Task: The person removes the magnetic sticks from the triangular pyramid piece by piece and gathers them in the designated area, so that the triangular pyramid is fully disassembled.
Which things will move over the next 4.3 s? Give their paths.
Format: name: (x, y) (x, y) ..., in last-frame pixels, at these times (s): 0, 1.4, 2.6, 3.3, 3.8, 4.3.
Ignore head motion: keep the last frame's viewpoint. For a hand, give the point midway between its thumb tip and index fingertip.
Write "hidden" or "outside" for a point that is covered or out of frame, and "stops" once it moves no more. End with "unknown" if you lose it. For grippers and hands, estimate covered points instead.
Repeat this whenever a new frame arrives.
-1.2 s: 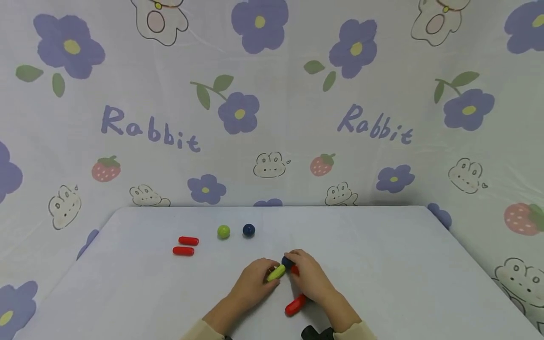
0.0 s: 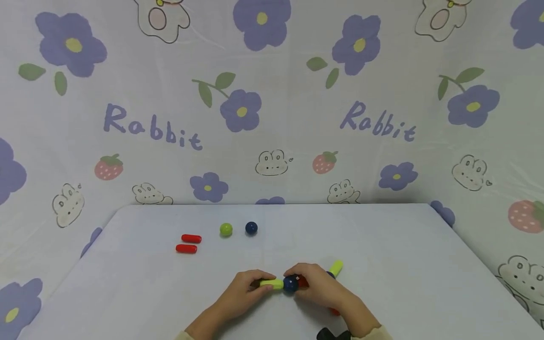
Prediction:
yellow-green magnetic stick: (272, 284) (225, 273) (182, 261) stops
dark blue magnetic ball: (291, 284) (301, 277) (300, 277) (298, 278) (286, 282) (272, 292)
red magnetic stick: (334, 311) hidden hidden (342, 304) (331, 308) (320, 316)
red magnetic stick: (303, 282) (313, 277) (313, 277) (315, 278) (303, 281) (290, 290)
yellow-green magnetic stick: (336, 269) (348, 267) (348, 267) (349, 265) (337, 268) (324, 273)
left hand: (280, 272) (237, 263) (196, 254) (225, 251) (258, 270) (274, 282)
right hand: (292, 273) (298, 267) (298, 267) (310, 270) (299, 273) (288, 280)

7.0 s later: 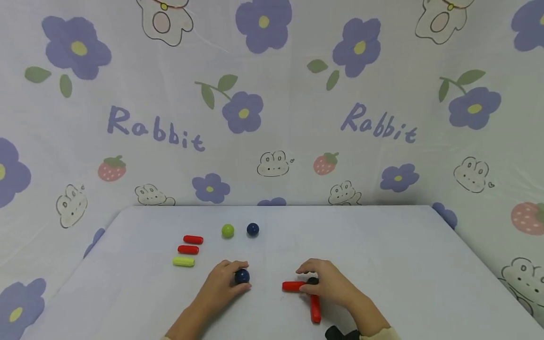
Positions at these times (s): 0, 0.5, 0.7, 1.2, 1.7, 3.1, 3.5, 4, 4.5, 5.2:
dark blue magnetic ball: (242, 277) (250, 272) (262, 265) (278, 235) (280, 231) stops
red magnetic stick: (315, 309) (316, 308) (315, 308) (320, 307) (321, 307) (298, 299) (286, 292) (278, 294) (247, 287) (176, 270)
red magnetic stick: (294, 286) (295, 285) (296, 283) (301, 282) (302, 281) (294, 273) (288, 276) (289, 278) (298, 278) (296, 278)
yellow-green magnetic stick: hidden (327, 278) (327, 278) (332, 278) (334, 278) (321, 279) (320, 281) (317, 285) (321, 284) (326, 284)
left hand: (257, 266) (262, 261) (272, 255) (286, 227) (288, 222) (301, 291) (293, 282) (283, 282) (256, 278) (192, 263)
right hand: (301, 271) (311, 273) (312, 273) (316, 273) (318, 273) (307, 271) (302, 275) (304, 277) (312, 275) (309, 276)

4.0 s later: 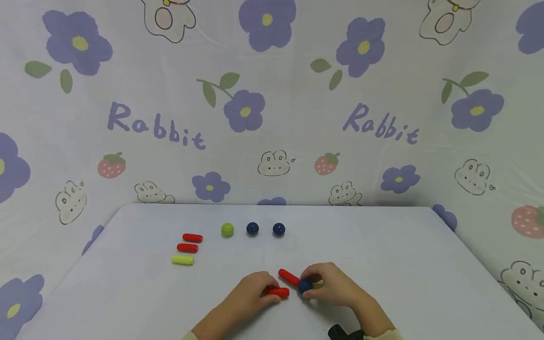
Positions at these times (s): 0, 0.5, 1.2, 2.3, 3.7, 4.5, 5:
red magnetic stick: (277, 294) (247, 287) (175, 269) (178, 273) stops
red magnetic stick: (289, 278) (298, 278) (295, 278) (295, 278) (261, 305) (252, 300) (199, 278)
dark blue magnetic ball: (305, 287) (314, 287) (313, 287) (313, 287) (282, 306) (285, 302) (296, 295)
yellow-green magnetic stick: (317, 285) (321, 285) (326, 284) (326, 285) (295, 303) (300, 300) (310, 293)
left hand: (283, 282) (256, 277) (192, 262) (191, 261) (266, 289) (258, 288) (211, 270)
right hand: (304, 277) (311, 276) (309, 276) (309, 276) (280, 294) (285, 289) (295, 281)

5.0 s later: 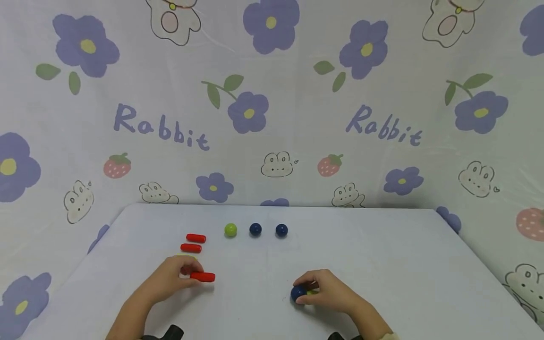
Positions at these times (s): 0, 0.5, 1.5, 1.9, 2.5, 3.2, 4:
red magnetic stick: (202, 277) (178, 279) stops
dark blue magnetic ball: (298, 295) (298, 294) (299, 293) (291, 296) (273, 304) (265, 305) (237, 287)
yellow-green magnetic stick: (312, 293) (312, 293) (315, 294) (308, 296) (291, 305) (286, 306) (291, 306)
left hand: (214, 269) (191, 270) (205, 260) (246, 272) (277, 292) (277, 293) (253, 276)
right hand: (297, 281) (297, 281) (308, 283) (302, 286) (286, 295) (286, 295) (292, 294)

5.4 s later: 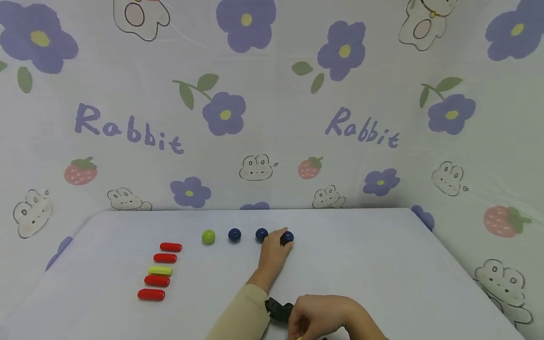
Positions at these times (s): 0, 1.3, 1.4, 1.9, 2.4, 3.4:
yellow-green magnetic stick: hidden (279, 323) (278, 321) (271, 317) (252, 322) (146, 311)
left hand: (293, 229) (270, 269) (271, 281) (273, 304) (257, 307) (161, 302)
right hand: (296, 330) (283, 310) (283, 308) (275, 306) (276, 294) (279, 286)

